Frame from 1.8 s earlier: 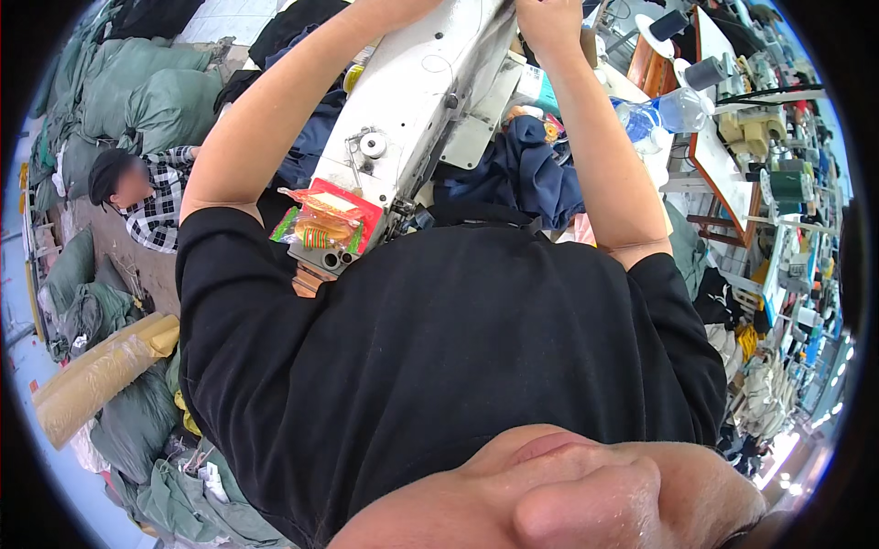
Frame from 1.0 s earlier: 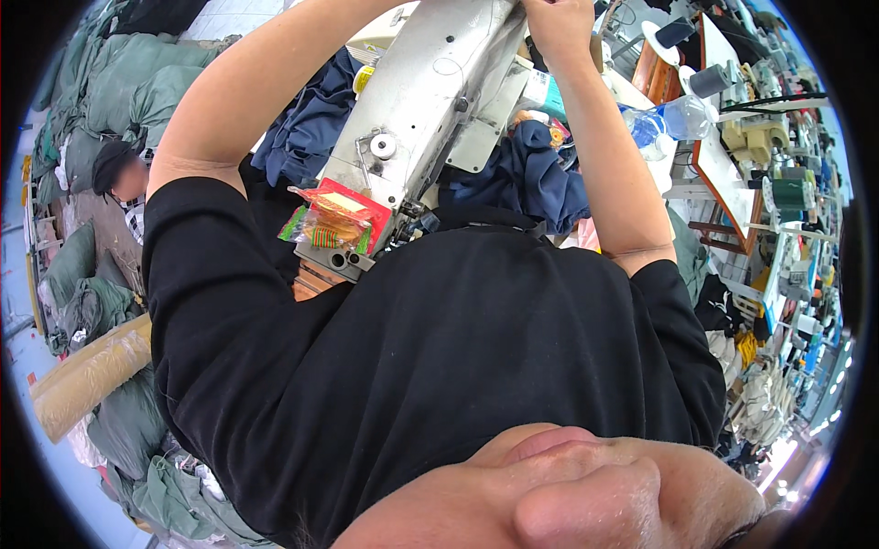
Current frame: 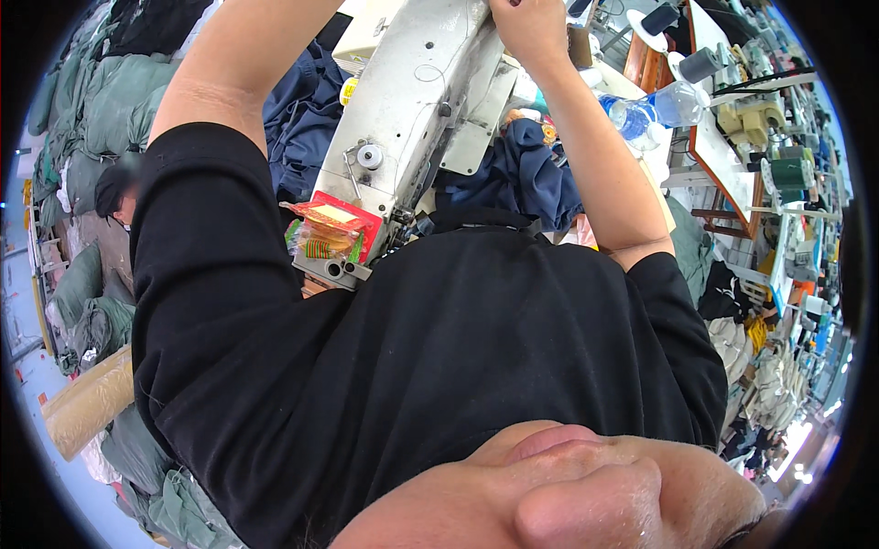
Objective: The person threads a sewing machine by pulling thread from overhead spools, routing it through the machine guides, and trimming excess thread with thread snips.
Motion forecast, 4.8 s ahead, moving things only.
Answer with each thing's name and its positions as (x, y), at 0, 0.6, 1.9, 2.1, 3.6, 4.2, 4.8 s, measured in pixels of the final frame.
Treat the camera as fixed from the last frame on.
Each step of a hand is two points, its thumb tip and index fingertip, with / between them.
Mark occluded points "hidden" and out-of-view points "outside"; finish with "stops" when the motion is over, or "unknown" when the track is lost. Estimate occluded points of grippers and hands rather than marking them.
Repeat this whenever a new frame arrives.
navy blue fabric piece: (519, 173) (519, 173) (519, 173) (519, 173) (519, 173) (507, 198) (505, 212)
thin dark sewing thread: (427, 71) (430, 71) (327, 137) (308, 178) hidden hidden hidden
left hand: outside outside (280, 131)/(288, 127) (258, 209)/(265, 203) (279, 209)/(287, 199) stops
right hand: outside outside (395, 142)/(391, 110) (382, 168)/(386, 141) (579, 36)/(584, 24) (510, 197)/(517, 170) (534, 151)/(535, 147)

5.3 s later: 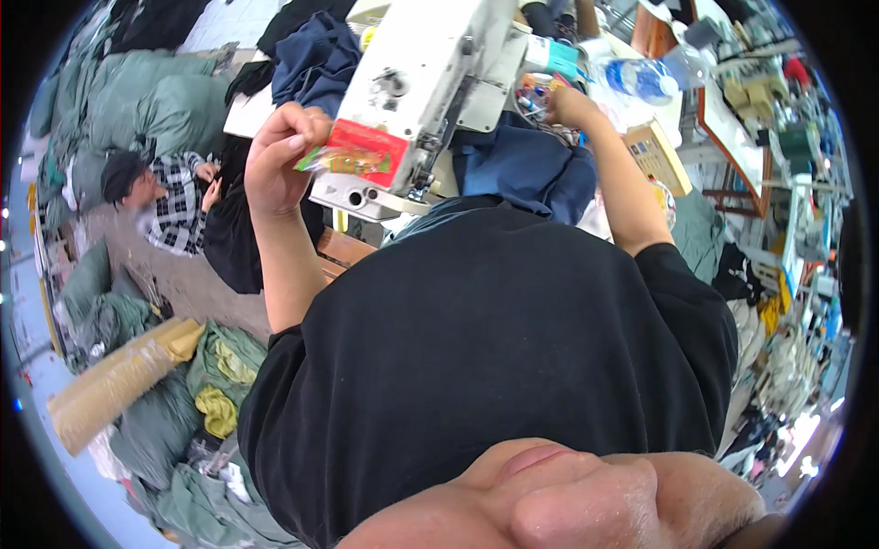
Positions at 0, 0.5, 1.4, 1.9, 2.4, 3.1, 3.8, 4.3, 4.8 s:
silver metal bobbin: hidden (536, 56) (399, 73) hidden hidden hidden hidden hidden hidden
silver metal bobbin: hidden hidden hidden hidden hidden (552, 73) (387, 83) stops
thin dark sewing thread: hidden hidden (339, 84) hidden hidden hidden (346, 84) (353, 76) (367, 78)
left hand: (297, 142)/(303, 137) (293, 95)/(301, 88) (309, 90)/(309, 77) (307, 92)/(307, 83) (311, 90)/(317, 85) (315, 92)/(321, 87) (309, 88)/(308, 86) (319, 77)/(320, 74) (347, 80)/(348, 79)
right hand: (549, 120)/(553, 113) (541, 68)/(549, 56) (411, 76)/(404, 60) outside (548, 108)/(562, 108) (561, 82)/(552, 61) (402, 87)/(401, 65) (401, 86)/(403, 70) (407, 93)/(410, 74)

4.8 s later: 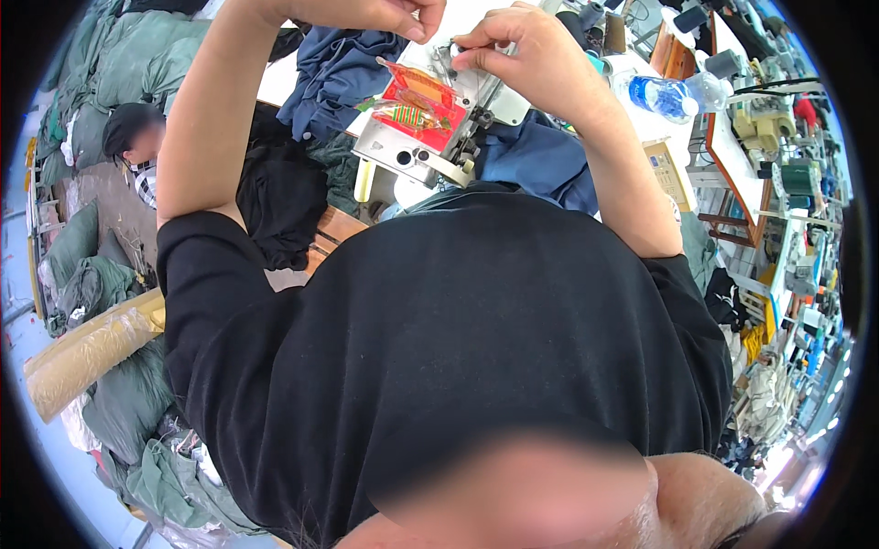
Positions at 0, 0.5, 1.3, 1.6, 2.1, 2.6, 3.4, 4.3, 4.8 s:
thin dark sewing thread: (434, 43) (453, 75) (515, 57) (493, 45) (509, 69) (504, 77) (507, 79) (504, 78) hidden
left hand: (419, 39)/(417, 39) (444, 61)/(445, 61) (461, 57)/(457, 54) (472, 24)/(472, 21) (476, 56)/(473, 52) (458, 57)/(449, 53) (440, 20)/(438, 9) (486, 72)/(497, 28) (418, 6)/(433, 2)
right hand: (467, 66)/(471, 49) (510, 85)/(503, 49) (534, 85)/(527, 46) (512, 59)/(511, 34) (525, 83)/(529, 73) (523, 92)/(521, 81) (525, 93)/(524, 82) (531, 97)/(523, 81) (586, 125)/(629, 91)

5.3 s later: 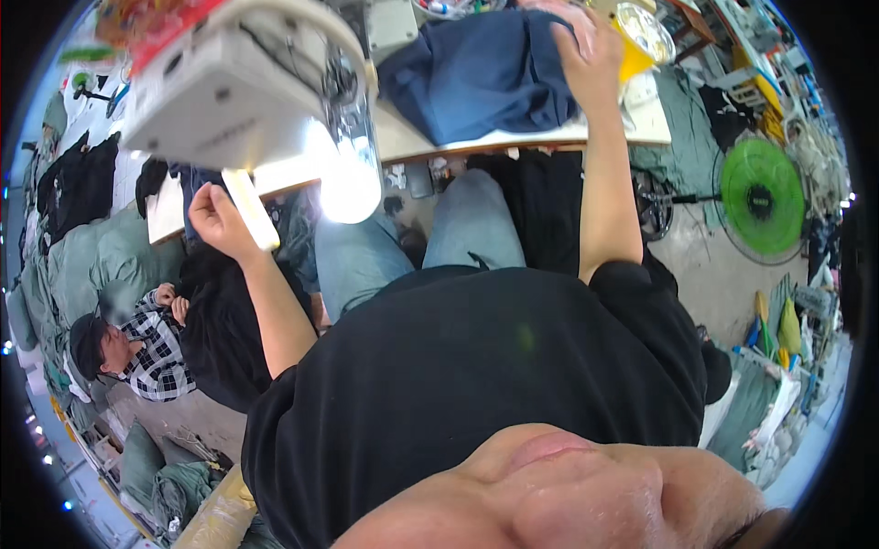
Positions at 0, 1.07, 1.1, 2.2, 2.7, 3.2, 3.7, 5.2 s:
left hand: (213, 190)/(210, 187) (319, 164)/(365, 149) (324, 163)/(370, 149) (356, 210)/(347, 194) (354, 192)/(341, 179) (364, 214)/(351, 207) (403, 263)/(392, 248) (270, 186)/(262, 178)
right hand: (558, 28)/(579, 10) (501, 56)/(523, 32) (501, 56)/(523, 32) (503, 55)/(517, 33) (504, 58)/(518, 35) (509, 67)/(521, 38) (420, 240)/(396, 230) (549, 25)/(561, 8)

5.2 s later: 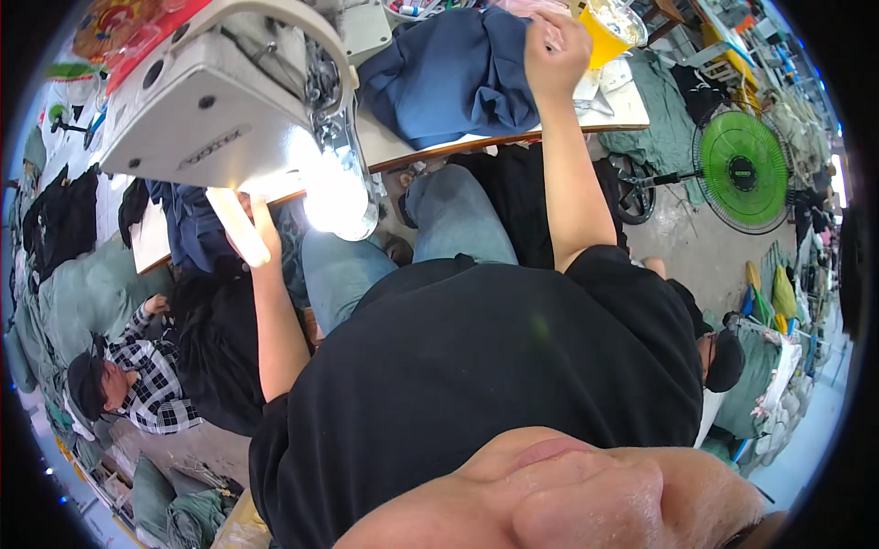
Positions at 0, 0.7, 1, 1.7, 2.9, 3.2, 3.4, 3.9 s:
left hand: (255, 197)/(246, 190) (276, 169)/(263, 161) (277, 164)/(265, 156) (260, 170)/(256, 164) (268, 162)/(264, 159) (274, 171)/(269, 167) stops
right hand: (525, 18)/(536, 1) (524, 0)/outside (523, 6)/(550, 1) (522, 4)/outside (531, 7)/(528, 3) (521, 5)/(547, 5) (517, 4)/(549, 2) (514, 1)/(550, 2)

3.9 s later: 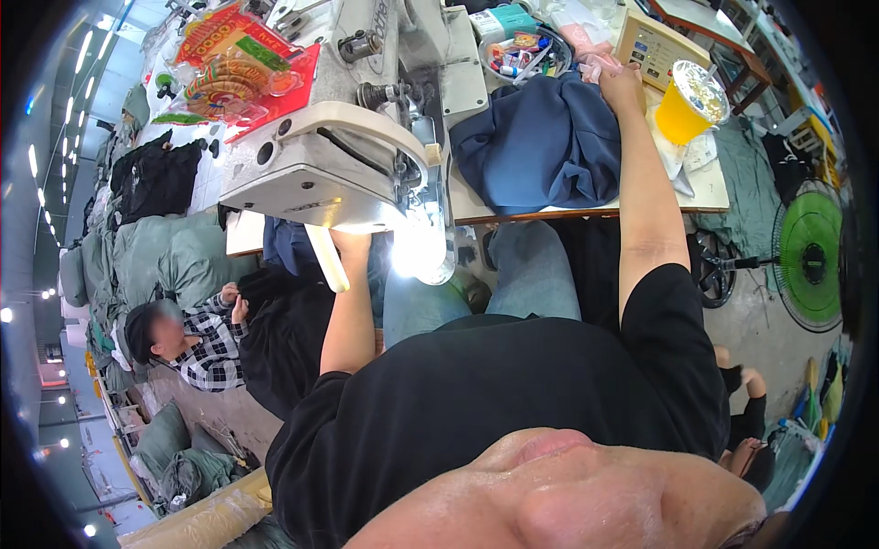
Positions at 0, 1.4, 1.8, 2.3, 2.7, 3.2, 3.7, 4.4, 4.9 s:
right hand: (604, 63)/(639, 64) (606, 64)/(620, 64) (615, 66)/(633, 66) (604, 68)/(640, 66) (604, 67)/(641, 65) unknown

